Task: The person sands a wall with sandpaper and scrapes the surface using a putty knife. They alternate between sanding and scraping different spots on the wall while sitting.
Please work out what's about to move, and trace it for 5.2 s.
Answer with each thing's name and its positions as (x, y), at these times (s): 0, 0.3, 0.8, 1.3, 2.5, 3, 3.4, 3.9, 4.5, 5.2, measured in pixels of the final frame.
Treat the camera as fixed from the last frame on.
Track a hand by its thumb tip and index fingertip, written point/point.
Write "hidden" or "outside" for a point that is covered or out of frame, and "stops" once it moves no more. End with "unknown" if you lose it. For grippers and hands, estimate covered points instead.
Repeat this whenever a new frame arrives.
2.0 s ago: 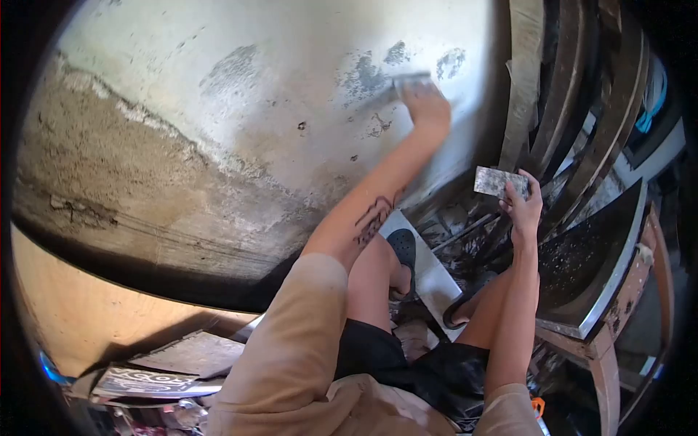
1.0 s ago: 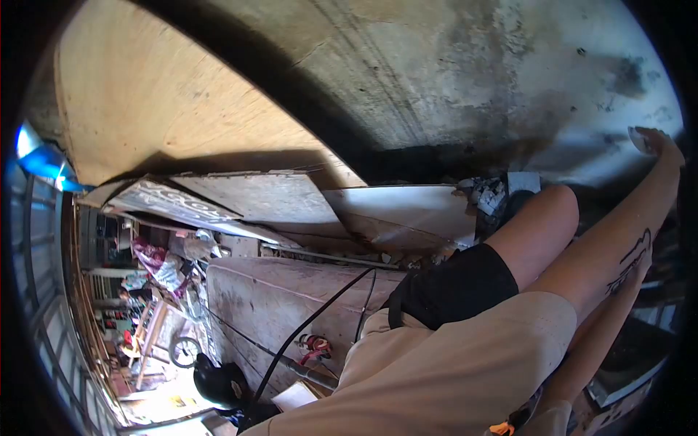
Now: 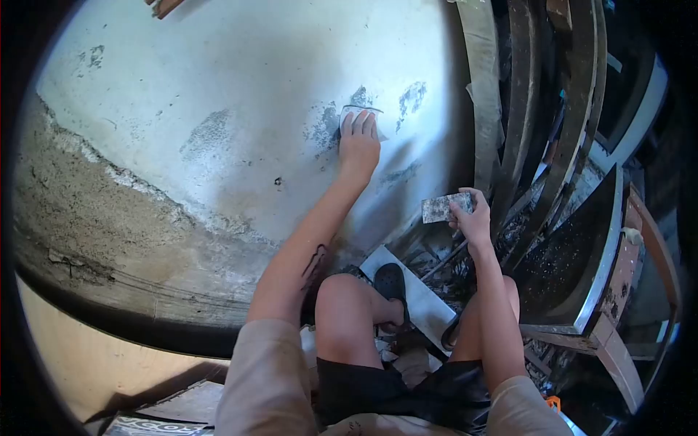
folded reddish sandpaper: (363, 120) (319, 145) (331, 131) (373, 97) (385, 96) (334, 142) (405, 125) (428, 194) (440, 203) (437, 205)
stained metal putty knife: (447, 207) (429, 207) (448, 208) (447, 212) (437, 218) (434, 225) (455, 209) (488, 195) (472, 209) (474, 196)
left hand: (367, 139)/(370, 118) (325, 167)/(331, 143) (335, 155)/(344, 132) (372, 120)/(378, 99) (382, 116)/(392, 98) (337, 166)/(348, 143) (404, 142)/(405, 128) (420, 180)/(430, 178) (436, 189)/(446, 188) (430, 191)/(441, 190)
right hand: (452, 203)/(459, 190) (433, 203)/(440, 191) (451, 206)/(460, 193) (451, 209)/(461, 196) (439, 217)/(447, 201) (436, 223)/(443, 205) (459, 208)/(470, 193) (498, 194)/(501, 187) (477, 210)/(478, 200) (479, 202)/(481, 192)

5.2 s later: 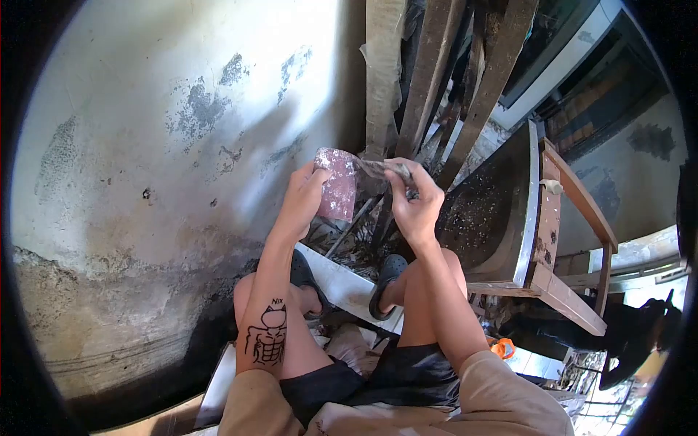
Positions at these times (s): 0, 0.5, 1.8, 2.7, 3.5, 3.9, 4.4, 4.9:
folded reddish sandpaper: (337, 184) (338, 184) (298, 239) (306, 236) (303, 240) (308, 242) stops
stained metal putty knife: (383, 169) (383, 167) (112, 173) (124, 151) (117, 185) (91, 131) (85, 179) (94, 206)
left hand: (327, 170)/(340, 166) (328, 172)/(342, 168) (331, 238)/(333, 240) (340, 237)/(342, 238) (346, 239)/(344, 232) (342, 244)/(346, 238) (355, 235)/(353, 230) (353, 240)/(351, 236)
right hand: (389, 175)/(391, 164) (393, 169)/(395, 157) (115, 175)/(109, 164) (128, 149)/(121, 148) (120, 181)/(112, 178) (96, 129)/(88, 120) (92, 165)/(77, 161) (102, 198)/(91, 190)

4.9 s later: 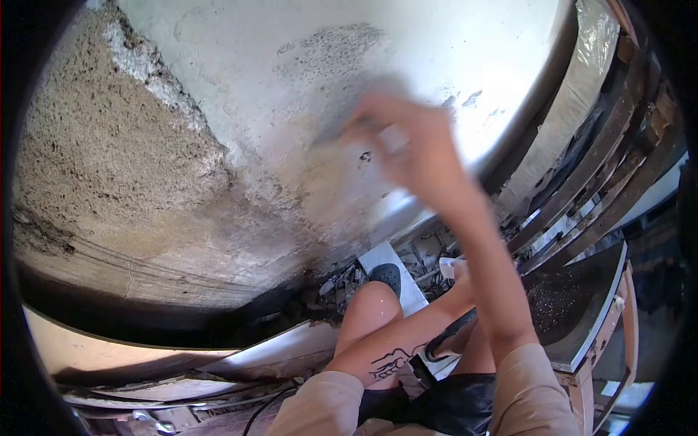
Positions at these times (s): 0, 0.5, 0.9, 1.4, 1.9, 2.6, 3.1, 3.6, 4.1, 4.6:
folded reddish sandpaper: (448, 268) (436, 255) (424, 249) (328, 310) (298, 358) (305, 339) (262, 339) (254, 333) (245, 336) (256, 339)
stained metal putty knife: (347, 134) (555, 270) (591, 408) outside outside (468, 309) (326, 113) (312, 102) (387, 54) (366, 106)
left hand: (487, 285)/(482, 281) (469, 267)/(468, 262) (428, 250)/(439, 233) (330, 320)/(330, 291) (287, 363)/(291, 336) (304, 351)/(301, 338) (263, 356)/(261, 343) (255, 351)/(254, 339) (246, 353)/(246, 342) (255, 355)/(255, 348)
right hand: (362, 134)/(360, 117) (561, 272)/(570, 270) (592, 411)/(598, 408) outside outside (483, 305)/(486, 296) (339, 108)/(336, 95) (341, 96)/(322, 87) (391, 63)/(388, 34) (381, 112)/(374, 87)

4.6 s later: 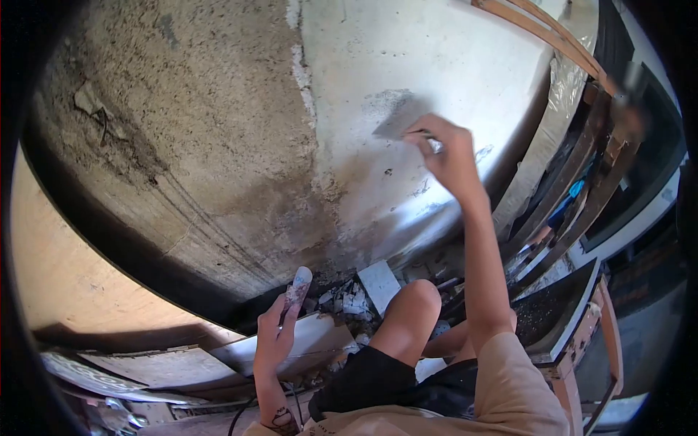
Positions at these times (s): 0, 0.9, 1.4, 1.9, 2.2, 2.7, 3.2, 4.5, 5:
folded reddish sandpaper: (297, 292) (301, 295) (299, 297) (299, 304) (296, 303) (292, 305) (287, 308) (278, 309) (288, 313)
stained metal putty knife: (406, 135) (416, 135) (408, 92) (429, 83) (419, 83) (430, 68) (374, 84) (377, 109) (423, 100)
left hand: (295, 305)/(293, 302) (298, 307)/(297, 301) (298, 310)/(296, 300) (299, 315)/(297, 305) (296, 314)/(295, 305) (291, 316)/(289, 306) (285, 320)/(284, 309) (278, 323)/(276, 314) (288, 326)/(288, 316)
right hand: (413, 139)/(411, 126) (426, 134)/(423, 128) (416, 90)/(416, 78) (419, 86)/(419, 77) (420, 87)/(417, 75) (433, 77)/(431, 56) (381, 90)/(374, 70) (396, 108)/(384, 95) (429, 107)/(432, 93)

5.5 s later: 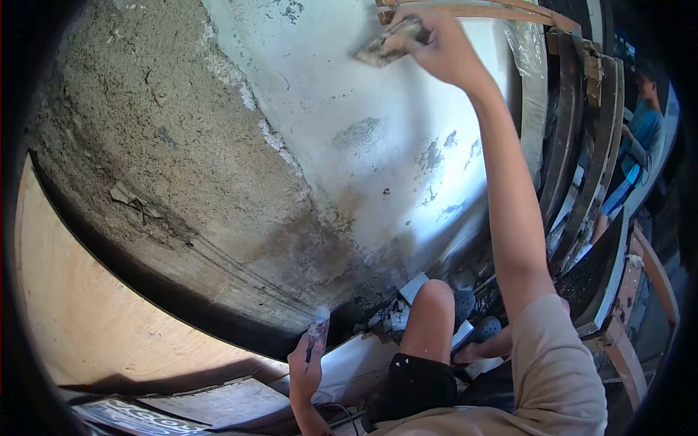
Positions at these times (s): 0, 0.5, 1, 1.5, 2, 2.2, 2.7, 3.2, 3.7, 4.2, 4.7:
folded reddish sandpaper: (318, 330) (327, 330) (325, 336) (351, 334) (343, 357) (334, 360) (350, 354) (340, 343) (346, 332) (340, 342) (349, 337)
stained metal putty knife: (389, 43) (374, 65) (402, 197) (555, 303) (577, 352) (578, 358) (591, 254) (423, 207) (358, 176) (390, 154) (402, 143)
left hand: (318, 340)/(317, 334) (326, 341)/(325, 334) (325, 349)/(322, 341) (350, 349)/(348, 337) (342, 371)/(342, 358) (336, 372)/(336, 362) (350, 368)/(350, 355) (340, 355)/(338, 345) (344, 344)/(343, 338) (340, 352)/(339, 346) (349, 348)/(347, 344)
right hand: (387, 45)/(387, 30) (379, 71)/(370, 50) (406, 193)/(406, 185) (559, 303)/(566, 300) (582, 354)/(591, 350) (583, 360)/(593, 357) (601, 257)/(604, 244) (430, 201)/(424, 197) (367, 167)/(358, 163) (391, 159)/(384, 148) (405, 149)/(400, 141)

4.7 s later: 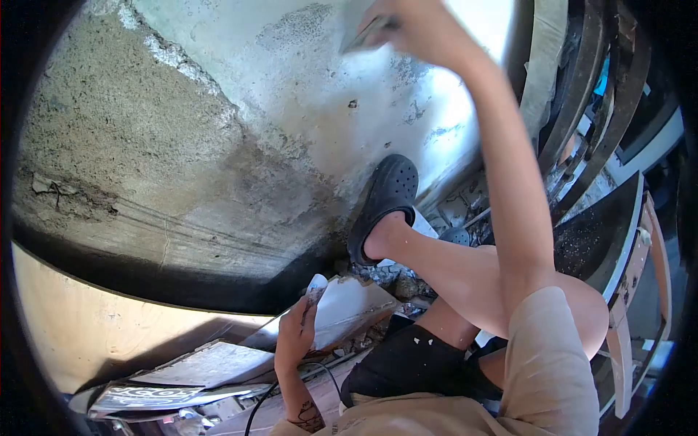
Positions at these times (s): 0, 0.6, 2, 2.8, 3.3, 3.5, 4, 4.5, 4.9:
folded reddish sandpaper: (314, 293) (324, 290) (321, 284) (347, 283) (351, 281) (343, 279) (340, 275) (343, 282) (347, 281)
stained metal putty knife: (366, 35) (366, 60) (337, 66) (390, 136) (357, 119) (409, 111) (378, 123) (388, 110) (394, 106)
left hand: (313, 307)/(312, 302) (322, 305)/(321, 301) (321, 301)/(318, 293) (349, 303)/(342, 285) (353, 305)/(342, 284) (337, 297)/(337, 285) (336, 293)/(336, 285) (341, 298)/(340, 291) (342, 299)/(343, 289)
right hand: (371, 42)/(363, 32) (379, 59)/(358, 53) (350, 66)/(334, 56) (389, 116)/(385, 106) (364, 96)/(364, 88) (407, 117)/(408, 102) (383, 125)/(378, 117) (398, 112)/(388, 107) (401, 107)/(390, 103)

